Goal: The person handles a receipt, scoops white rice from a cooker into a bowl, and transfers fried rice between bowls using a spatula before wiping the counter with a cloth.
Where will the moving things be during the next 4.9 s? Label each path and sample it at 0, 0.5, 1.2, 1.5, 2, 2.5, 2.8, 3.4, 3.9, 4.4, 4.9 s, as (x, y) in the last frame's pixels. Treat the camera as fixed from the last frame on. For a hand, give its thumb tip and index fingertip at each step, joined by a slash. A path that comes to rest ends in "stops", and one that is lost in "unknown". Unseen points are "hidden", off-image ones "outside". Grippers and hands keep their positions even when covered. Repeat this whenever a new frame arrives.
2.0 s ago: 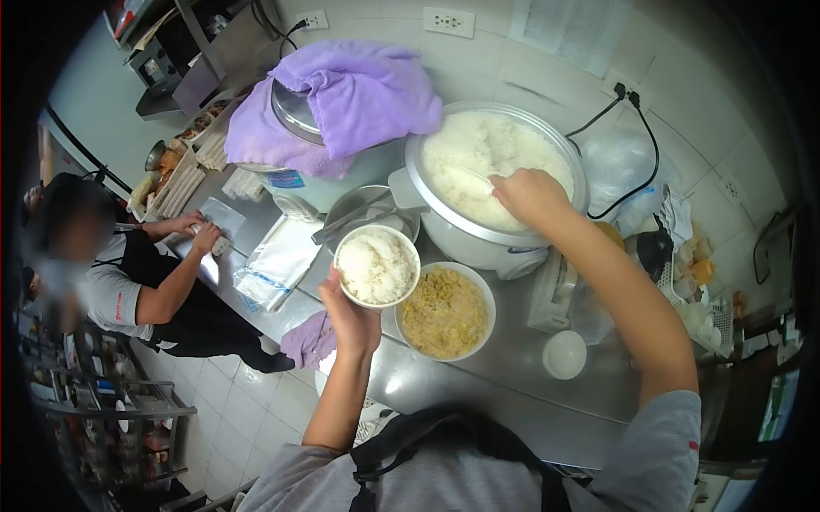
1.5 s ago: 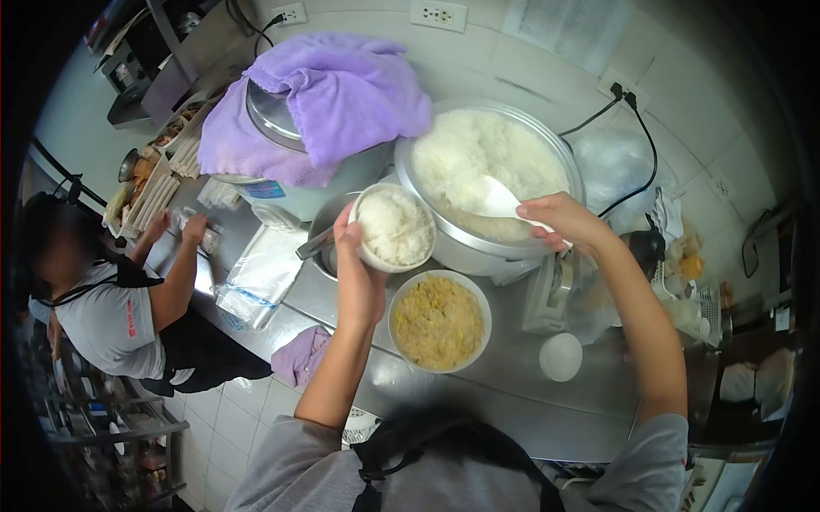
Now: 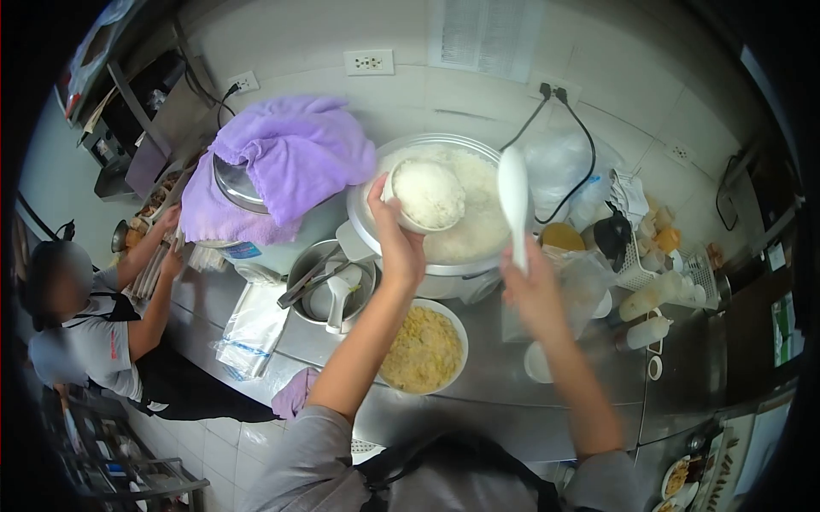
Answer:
white rice paddle: (514, 202) (628, 364) (635, 350) (423, 325) (335, 278) (345, 274) (462, 223) (481, 217) (311, 253) (305, 163) (431, 193)
small white rice bowl: (425, 196) (578, 370) (590, 388) stops
small white rice bowl: (539, 362) (542, 361) (546, 358) (538, 372) (542, 360) (549, 360) (529, 383) (458, 375) (527, 384) (520, 381) (520, 381)
left hand: (393, 199)/(392, 172) (549, 358)/(565, 338) (546, 372)/(524, 370) (518, 393)/(491, 377) (520, 376)/(512, 354) (530, 365)/(529, 352) (508, 379)/(511, 364) (435, 348)/(444, 347) (518, 377)/(511, 368) (267, 193)/(263, 167) (305, 230)/(308, 226)
right hand: (501, 273)/(510, 231) (602, 408)/(618, 373) (629, 392)/(630, 376) (471, 343)/(452, 322) (358, 280)/(352, 274) (382, 276)/(381, 263) (488, 233)/(475, 245) (520, 235)/(496, 209) (356, 253)/(340, 245) (352, 185)/(321, 163) (472, 223)/(461, 190)

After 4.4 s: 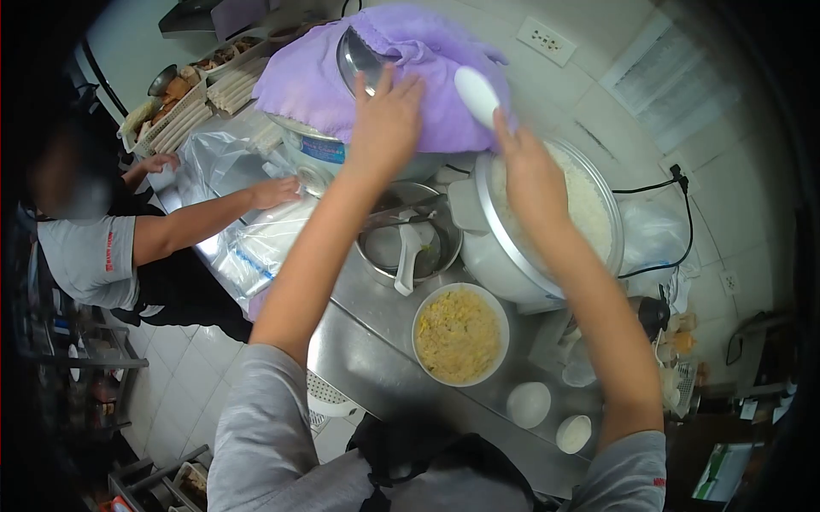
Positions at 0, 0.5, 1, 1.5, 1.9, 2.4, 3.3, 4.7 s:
white rice paddle: (482, 102) (603, 223) (611, 274) (589, 271) (601, 270) (642, 205) (611, 197) (565, 175)
small white rice bowl: (528, 404) (528, 404) (528, 404) (533, 414) (542, 288) (595, 194) (579, 177) (449, 170)
left hand: (416, 106)/(429, 75) (472, 181)/(468, 176) (537, 396)/(525, 365) (524, 403)/(534, 390) (497, 236)/(545, 259) (585, 157)/(582, 172) (569, 142)/(578, 160) (395, 137)/(442, 143)
right hand: (520, 158)/(501, 115) (627, 274)/(625, 236) (629, 283)/(627, 294) (597, 270)/(591, 279) (608, 263)/(599, 273) (654, 209)/(664, 222) (640, 226)/(637, 203) (589, 192)/(583, 177)

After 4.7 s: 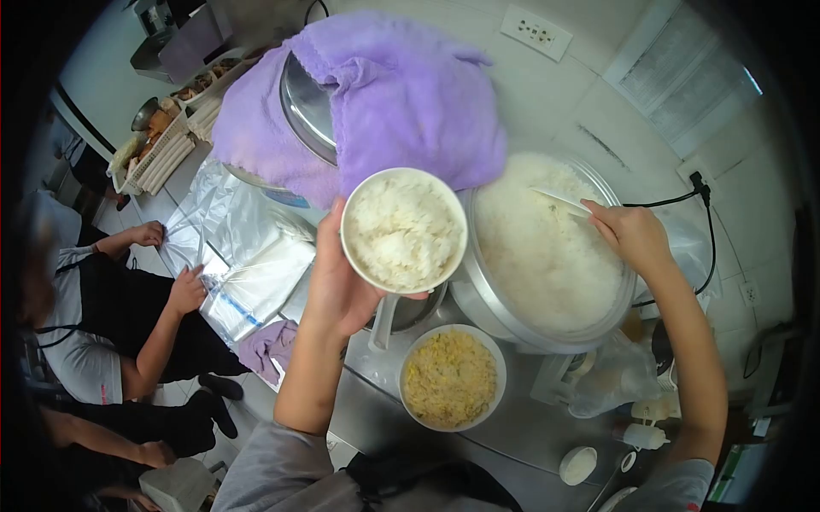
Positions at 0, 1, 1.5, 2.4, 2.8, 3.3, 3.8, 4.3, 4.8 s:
white rice paddle: (566, 202) (539, 278) (552, 294) (594, 213) (591, 216) (603, 211) (591, 203) (637, 218) (594, 276)
small white rice bowl: (404, 230) (422, 314) (452, 316) (613, 212) (602, 219) (601, 229) (596, 233) (601, 230) (609, 231)
left hand: (332, 199)/(399, 191) (367, 291)/(405, 271) (398, 295)/(421, 262) (601, 180)/(582, 164) (578, 181)/(584, 185) (573, 181)/(594, 200) (571, 191)/(591, 207) (571, 188)/(592, 200) (564, 207)/(574, 178)
right hand: (596, 223)/(589, 203) (565, 292)/(564, 283) (562, 296)/(564, 311) (622, 316)/(641, 257) (653, 305)/(647, 254) (645, 273)/(646, 235) (648, 290)/(643, 248) (643, 293)/(658, 247) (622, 330)/(624, 292)

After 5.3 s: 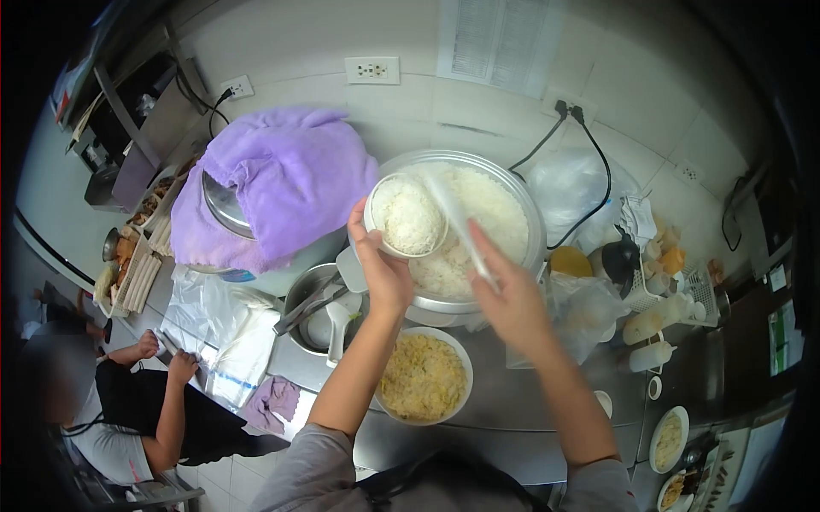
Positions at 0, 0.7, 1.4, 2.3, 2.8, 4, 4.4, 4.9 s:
white rice paddle: (459, 225) (405, 276) (345, 318) (345, 318) (345, 318) hidden hidden hidden
small white rice bowl: (406, 215) (331, 302) (253, 425) (270, 407) (304, 417) (604, 451) (625, 420) (632, 417)
metal cooker lid with purple towel: (288, 186) (288, 186) (280, 186) (441, 226) (441, 222) (504, 237) stops
left hand: (373, 229)/(368, 196) (286, 289)/(333, 264) (217, 428)/(242, 408) (225, 405)/(252, 384) (253, 409)/(285, 391) (606, 432)/(605, 435) (625, 403)/(621, 402) (669, 425)/(668, 423)
right hand: (472, 277)/(476, 219) (434, 334)/(401, 290) (263, 192)/(258, 175) (425, 181)/(405, 159) (444, 178)/(426, 162) (642, 497)/(637, 492) (647, 488)/(644, 487) (655, 472)/(652, 469)

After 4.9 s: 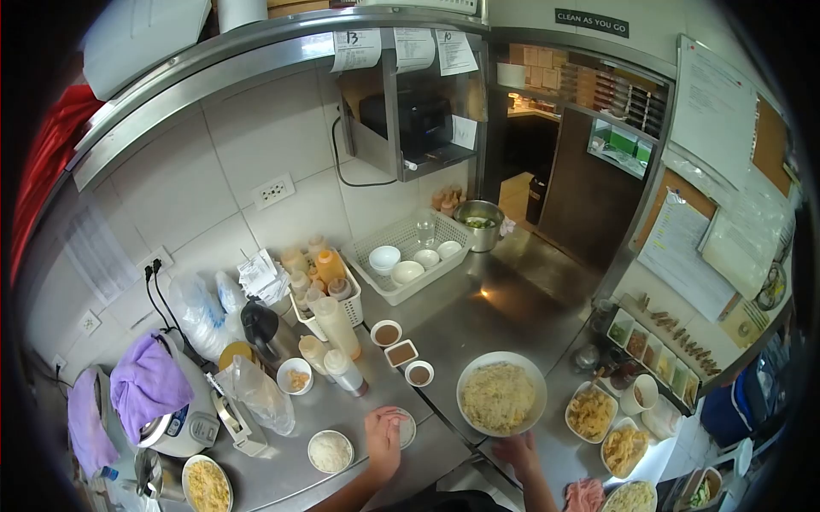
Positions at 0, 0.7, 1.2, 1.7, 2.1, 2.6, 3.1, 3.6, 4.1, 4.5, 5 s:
small white rice bowl: (329, 452) (329, 452) (329, 452) (329, 452) (329, 452) (329, 452) (329, 452) (329, 452) (337, 448) (389, 424) (496, 309)
small white rice bowl: (397, 429) (397, 429) (397, 429) (397, 429) (397, 429) (397, 429) (397, 429) (397, 429) (385, 430) (466, 401) (521, 323)
large white bowl of fried rice: (501, 394) (455, 397) outside (300, 498) (298, 493) (295, 487) (292, 480) stops
square dish of fried food with stick: (591, 412) (591, 412) (591, 412) (591, 412) (591, 412) (546, 369) (505, 284) (501, 274) stops
square dish of battered fried food: (624, 448) (624, 448) (624, 448) (624, 448) (624, 448) (617, 438) (542, 332) (541, 295) stops
left hand: (396, 420)/(402, 416) (439, 447)/(435, 428) outside (335, 509)/(338, 502) (564, 424)/(560, 416) (515, 375)/(519, 368) (485, 285)/(484, 281) (386, 349)/(380, 323) (347, 472)/(324, 423) (390, 446)/(383, 396) (491, 328)/(496, 284)
right hand: (514, 435)/(521, 427) (495, 434)/(491, 407) (490, 448)/(487, 458) (547, 466)/(544, 474) (611, 478)/(604, 478) (615, 464)/(611, 466) (559, 349)/(552, 355) (509, 376)/(518, 362) (394, 450)/(370, 403) (461, 419)/(469, 369) (514, 334)/(533, 295)

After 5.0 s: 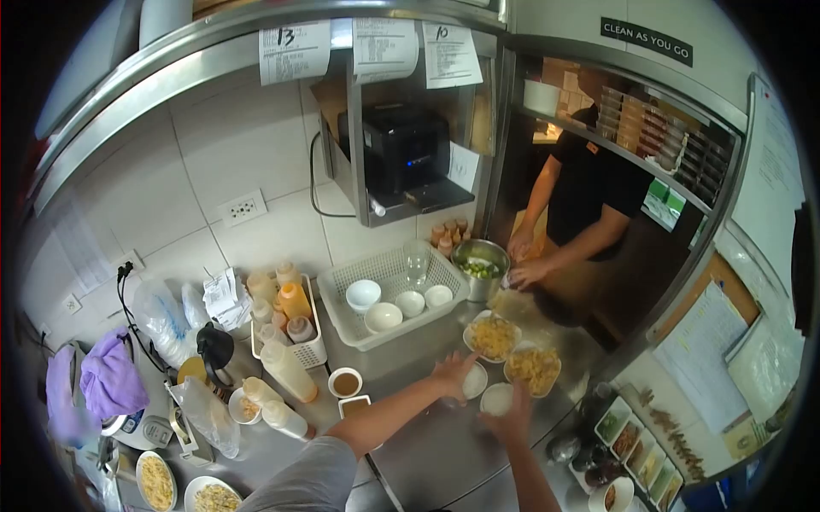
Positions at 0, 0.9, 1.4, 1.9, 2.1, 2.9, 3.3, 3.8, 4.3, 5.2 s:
small white rice bowl: (473, 380) (465, 365) stops
left hand: (460, 403)/(479, 353) (427, 481)/(433, 461) (421, 494)/(426, 466) (419, 486)/(427, 467) (418, 484)/(427, 465) (419, 484)/(427, 459) stops
right hand: (484, 416)/(516, 377) (453, 485)/(456, 481) (435, 487)/(437, 485) (432, 481)/(434, 480) (430, 478)/(432, 477) (428, 473)/(432, 473) (420, 475)/(422, 475) (421, 475)/(423, 474) (437, 481)/(440, 480) (457, 483)/(465, 474)

